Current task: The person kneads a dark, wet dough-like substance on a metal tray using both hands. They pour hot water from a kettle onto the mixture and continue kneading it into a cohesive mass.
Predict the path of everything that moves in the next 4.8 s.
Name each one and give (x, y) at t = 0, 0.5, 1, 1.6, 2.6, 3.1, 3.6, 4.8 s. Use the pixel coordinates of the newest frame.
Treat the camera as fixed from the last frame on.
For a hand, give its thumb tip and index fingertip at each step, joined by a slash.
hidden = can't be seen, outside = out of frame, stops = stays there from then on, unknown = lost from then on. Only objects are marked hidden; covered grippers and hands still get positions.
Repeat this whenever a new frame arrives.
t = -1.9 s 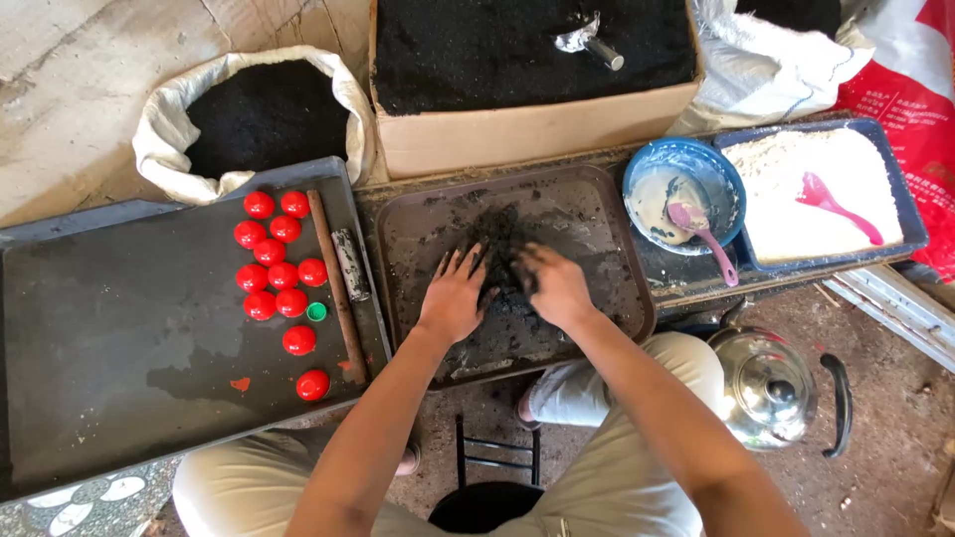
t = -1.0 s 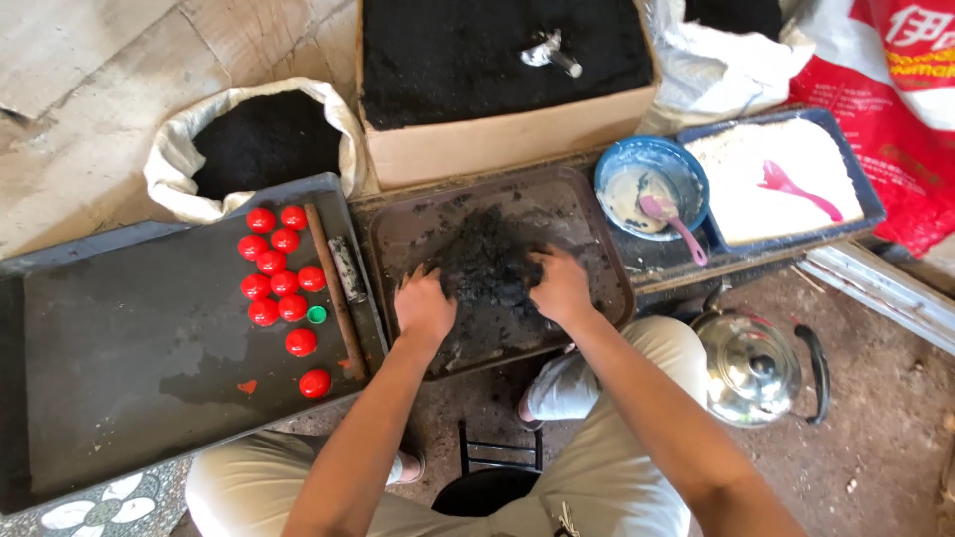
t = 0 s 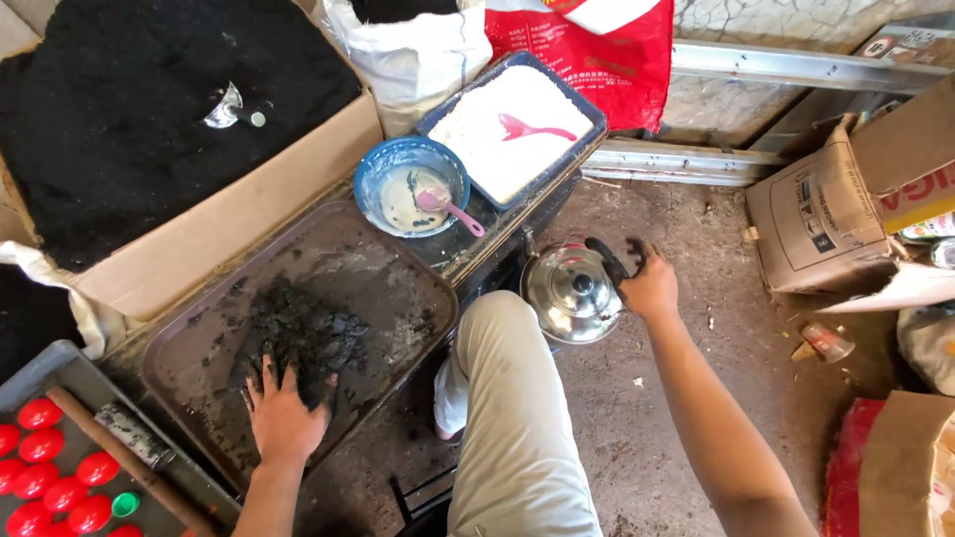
steel kettle with black handle: (575, 292) (575, 293) (601, 307) (603, 272) (353, 374) (362, 355) (359, 365) (365, 363)
left hand: (335, 379)/(288, 361) (328, 401)/(289, 366) (332, 384)/(293, 361) (306, 385)/(285, 366) (284, 404)/(267, 360) (282, 404)/(268, 359) (281, 402)/(271, 359) (287, 398)/(274, 366)
right hand: (608, 260)/(625, 238) (606, 270)/(603, 268) (640, 280)/(638, 267) (684, 205)/(691, 211) (311, 301)/(327, 308) (304, 284)/(318, 278) (290, 288)/(325, 292) (288, 301)/(317, 279)

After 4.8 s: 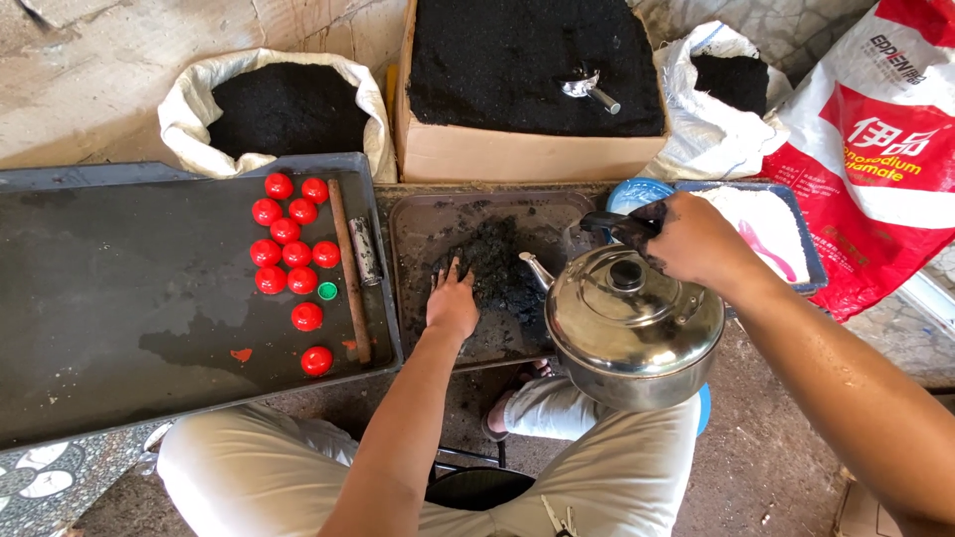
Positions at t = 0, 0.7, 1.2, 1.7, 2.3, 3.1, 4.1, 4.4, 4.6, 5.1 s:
steel kettle with black handle: (633, 324) (628, 320) (631, 318) (626, 311) (773, 350) (799, 455) (705, 393) stops
left hand: (467, 303)/(470, 274) (469, 304)/(470, 276) (469, 304)/(469, 276) (469, 306)/(468, 273) (467, 308)/(464, 271) (461, 294)/(452, 265) (457, 299)/(454, 267) (457, 300)/(455, 267) (457, 300)/(454, 268) (466, 301)/(461, 273)
right hand: (632, 244)/(647, 244) (638, 250)/(651, 228) (644, 244)/(652, 237) (659, 239)/(659, 227) (940, 320)/(933, 315) (883, 466)/(889, 450) (755, 397)/(749, 398) (748, 394)/(744, 399) (759, 391)/(752, 409) (733, 324)/(753, 305)

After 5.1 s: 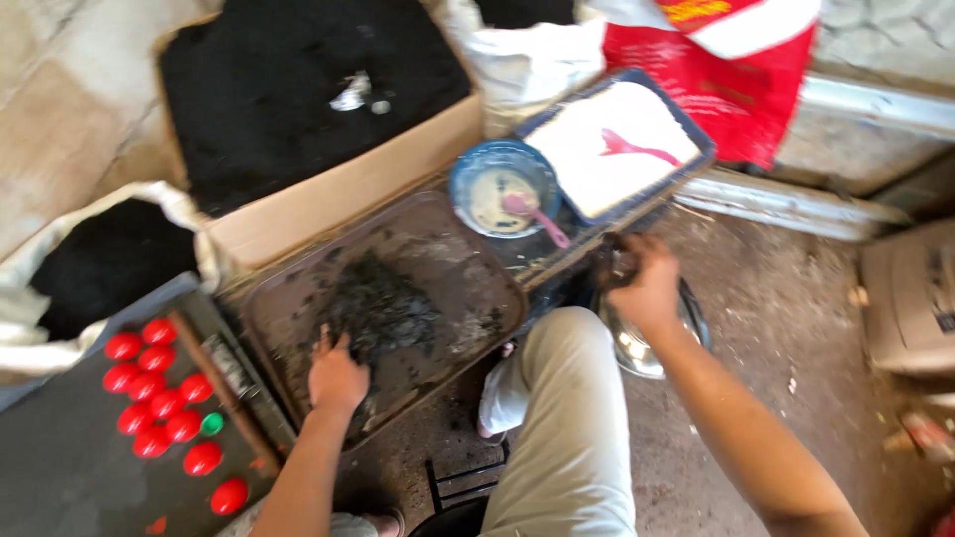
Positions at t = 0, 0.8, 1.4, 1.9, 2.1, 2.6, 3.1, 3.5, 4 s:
black dough-like mixture: (378, 306) (374, 309) (381, 315) (381, 307) (375, 303) (370, 299) (368, 304) (364, 323) (366, 322)
left hand: (360, 363)/(346, 336) (355, 358)/(334, 299) (375, 342)/(353, 310) (365, 330)/(351, 306) (360, 330)/(333, 309) (358, 271)/(332, 261) (329, 274)/(350, 276) (332, 304)/(335, 307) (340, 315)/(330, 307)
right hand: (600, 267)/(609, 239) (416, 316)/(371, 274) (408, 333)/(377, 290) (401, 322)/(388, 300) (392, 308)/(385, 295) (359, 291)/(357, 260) (387, 319)/(348, 259) (388, 331)/(354, 296) (389, 330)/(378, 312)

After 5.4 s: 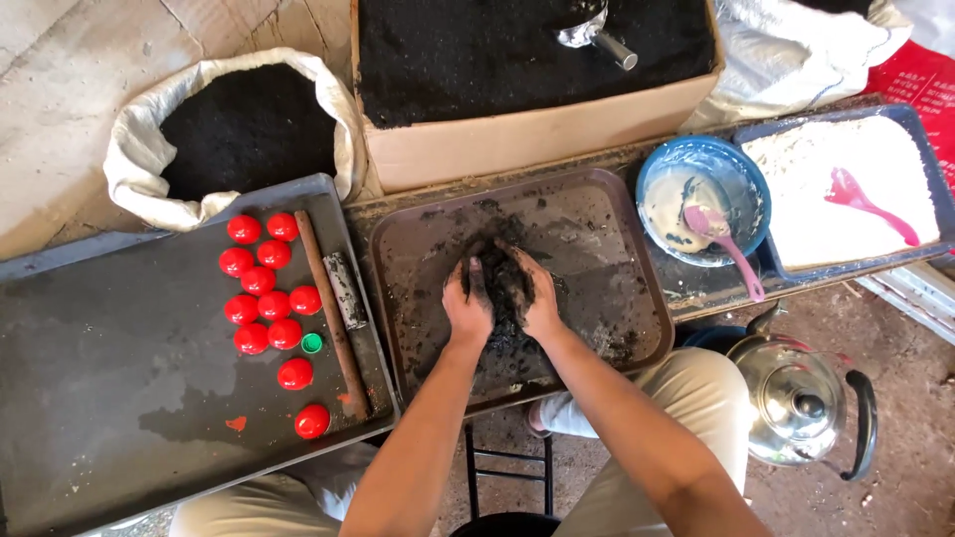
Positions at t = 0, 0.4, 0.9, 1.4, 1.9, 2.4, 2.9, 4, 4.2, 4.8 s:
black dough-like mixture: (497, 280) (507, 255) (499, 279) (490, 307) (478, 293) (480, 290) (487, 274) (493, 283) (484, 277) (476, 292)
left hand: (472, 261)/(474, 251) (483, 245)/(509, 254) (502, 271)/(493, 267) (468, 308)/(446, 266) (461, 283)/(454, 264) (485, 276)/(468, 274) (469, 258)/(459, 274) (494, 309)/(468, 259) (481, 282)/(463, 255) (477, 266)/(471, 255)
right hand: (502, 271)/(500, 240) (499, 246)/(504, 226) (515, 283)/(506, 251) (488, 355)/(514, 282) (485, 291)/(473, 270) (485, 282)/(486, 297) (509, 264)/(506, 285) (488, 301)/(494, 247) (472, 327)/(492, 247) (491, 325)/(481, 283)

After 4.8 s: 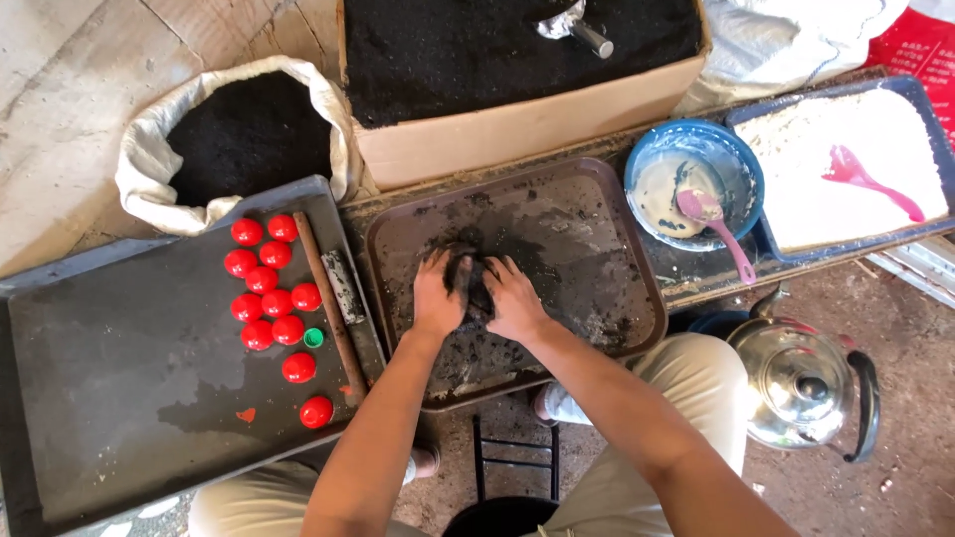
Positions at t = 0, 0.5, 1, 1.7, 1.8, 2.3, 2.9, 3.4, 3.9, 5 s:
black dough-like mixture: (472, 283) (472, 277) (486, 304) (482, 276) (483, 271) (486, 267) (484, 292) (496, 296) (490, 282) (498, 297)
left hand: (470, 258)/(465, 247) (448, 246)/(463, 251) (458, 297)/(473, 302) (482, 286)/(453, 265) (478, 283)/(454, 262) (468, 259)/(460, 260) (491, 306)/(473, 269) (481, 341)/(471, 273) (490, 307)/(470, 267) (483, 339)/(477, 265)
right hand: (489, 316)/(477, 275) (491, 294)/(488, 262) (513, 294)/(508, 265) (490, 265)/(486, 269) (492, 260)/(491, 268) (505, 252)/(507, 267) (490, 289)/(481, 257) (536, 319)/(491, 249) (480, 294)/(488, 256) (502, 321)/(499, 267)

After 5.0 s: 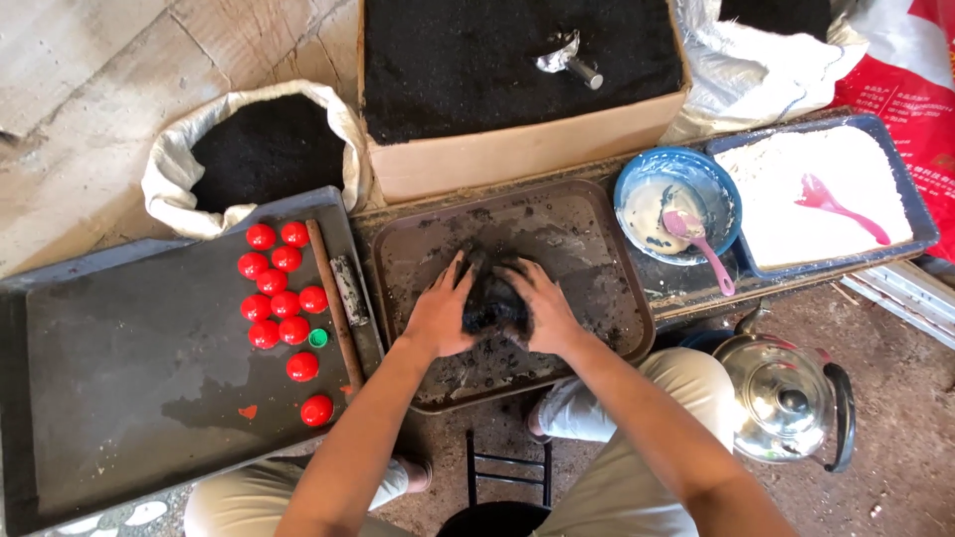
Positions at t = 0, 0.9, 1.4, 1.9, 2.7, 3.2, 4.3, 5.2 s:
black dough-like mixture: (492, 300) (482, 290) (485, 275) (478, 277) (479, 282) (482, 287) (473, 302) (470, 286)
left hand: (477, 340)/(474, 271) (464, 320)/(463, 272) (475, 290)/(458, 264) (476, 288)/(440, 264) (477, 294)/(438, 271) (477, 284)/(446, 262) (485, 310)/(456, 280) (464, 283)/(439, 269)
right hand: (496, 323)/(495, 271) (503, 312)/(493, 270) (506, 288)/(507, 272) (484, 259)/(497, 256) (489, 285)/(510, 257) (472, 332)/(488, 254) (481, 325)/(471, 270) (476, 294)/(489, 286)

